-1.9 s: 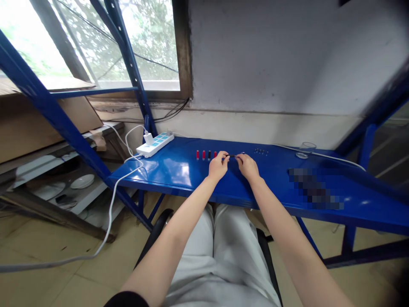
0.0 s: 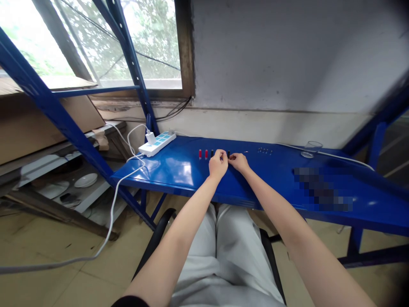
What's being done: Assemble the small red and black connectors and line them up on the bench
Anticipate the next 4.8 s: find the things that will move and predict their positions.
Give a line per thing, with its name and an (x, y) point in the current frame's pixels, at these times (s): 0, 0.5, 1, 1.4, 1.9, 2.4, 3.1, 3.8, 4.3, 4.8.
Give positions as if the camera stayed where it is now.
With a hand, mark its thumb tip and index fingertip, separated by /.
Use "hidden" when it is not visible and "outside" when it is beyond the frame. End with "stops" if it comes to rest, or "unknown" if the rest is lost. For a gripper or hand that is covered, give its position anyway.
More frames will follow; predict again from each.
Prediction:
left hand: (225, 154)/(227, 155) (229, 155)/(227, 164) (227, 155)/(224, 165) (227, 155)/(225, 164) (210, 149)/(215, 156) (218, 150)/(220, 159) (230, 157)/(230, 159) (231, 158)/(232, 155) (233, 158)/(234, 156) (232, 156)/(233, 159)
right hand: (227, 160)/(229, 159) (237, 162)/(237, 163) (238, 161)/(237, 164) (238, 161)/(237, 164) (231, 162)/(231, 162) (227, 159)/(228, 160) (230, 159)/(230, 160) (244, 156)/(238, 154) (243, 152)/(239, 163) (243, 152)/(238, 164)

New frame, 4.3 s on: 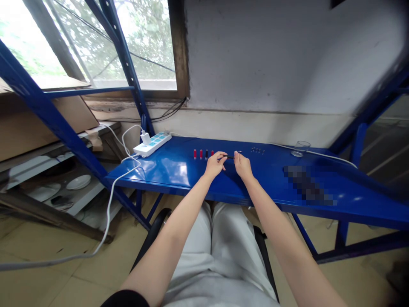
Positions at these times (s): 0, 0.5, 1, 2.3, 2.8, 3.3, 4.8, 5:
black connector housing: (225, 158) (226, 159) (225, 158) (225, 158) (237, 152) stops
silver connector insert: (232, 156) (233, 158) (231, 157) (228, 154) hidden hidden (242, 147) (242, 147)
left hand: (226, 158)/(227, 155) (225, 156)/(227, 159) (222, 152)/(221, 164) (227, 155)/(226, 159) (224, 156)/(226, 158) (226, 157)/(227, 163) unknown
right hand: (236, 152)/(232, 162) (236, 152)/(231, 163) (233, 153)/(231, 163) (225, 160)/(225, 161) (233, 155)/(235, 157) (236, 152)/(237, 153) (211, 160)/(213, 160) (216, 156)/(216, 155)

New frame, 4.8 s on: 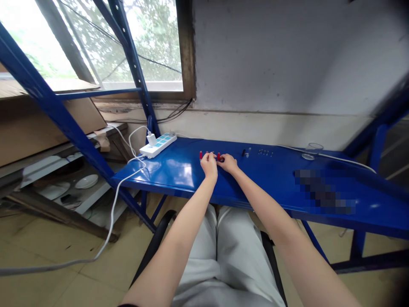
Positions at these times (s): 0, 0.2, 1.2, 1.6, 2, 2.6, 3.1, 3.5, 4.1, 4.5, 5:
red connector housing: (219, 157) (225, 153) (233, 159) (232, 157) (235, 162) (234, 161) (247, 157) (245, 155) stops
silver connector insert: hidden hidden (239, 158) (240, 152) (230, 155) (238, 157) (251, 156) stops
right hand: (217, 162)/(219, 161) (222, 158)/(222, 157) (240, 155)/(237, 157) (247, 152)/(243, 153) (235, 157)/(233, 157) (229, 163)/(230, 165) (243, 161)/(246, 164) (243, 158)/(245, 160) (250, 160)/(249, 160) (248, 159)/(248, 161) (247, 160)/(251, 160)

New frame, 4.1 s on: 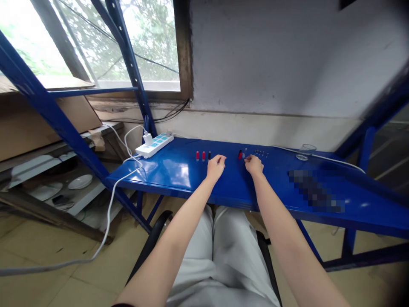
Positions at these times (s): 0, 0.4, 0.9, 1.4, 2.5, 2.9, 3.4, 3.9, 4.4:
black connector housing: (210, 155) (210, 155) (208, 154) hidden (224, 156) stops
left hand: (223, 158)/(227, 160) (198, 154)/(199, 150) (205, 152)/(204, 147) (214, 162)/(210, 147) (223, 154)/(221, 152) stops
right hand: (246, 160)/(245, 161) (244, 159)/(244, 161) (243, 160)/(247, 161) (250, 155)/(250, 153) (231, 159)/(228, 160) (231, 159)/(228, 162) (230, 158)/(229, 161) (231, 159)/(230, 159) (233, 158)/(231, 158)

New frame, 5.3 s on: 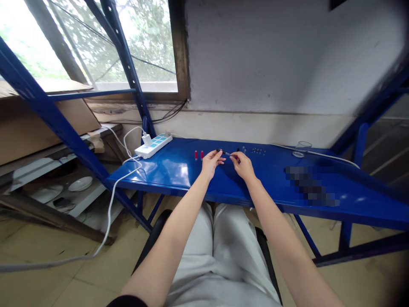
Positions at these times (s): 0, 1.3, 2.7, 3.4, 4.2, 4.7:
black connector housing: (220, 153) (235, 157) stops
red connector housing: (202, 154) (202, 154) hidden hidden (221, 159) (222, 158)
silver connector insert: (228, 154) (245, 156) stops
left hand: (222, 152)/(221, 150) (237, 161)/(236, 160) (211, 158)/(211, 148) (203, 158)/(209, 154) (221, 156)/(220, 155) (220, 156)/(219, 154)
right hand: (232, 157)/(230, 157) (243, 161)/(244, 161) (246, 157)/(250, 156) (249, 152)/(249, 151) (226, 160)/(225, 163) (226, 161)/(224, 157)

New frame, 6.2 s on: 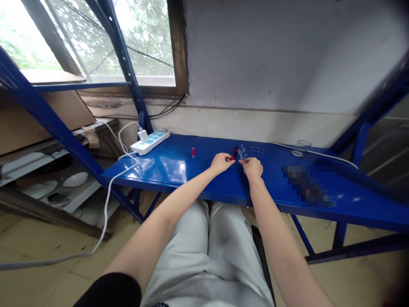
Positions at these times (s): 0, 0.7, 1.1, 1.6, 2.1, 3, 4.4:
red connector housing: (193, 152) (193, 152) (193, 152) (193, 152) (196, 148) (215, 159) (233, 159)
left hand: (235, 162)/(233, 162) (236, 160)/(233, 162) (228, 155)/(224, 149) (192, 146)/(190, 142) (193, 143)/(197, 148) (212, 158)/(215, 156) (236, 160)/(234, 160)
right hand: (240, 161)/(242, 165) (241, 162)/(242, 164) (241, 162)/(243, 163) (247, 151)/(252, 148) (235, 154)/(234, 153) (221, 161)/(219, 159) (244, 164)/(244, 164)

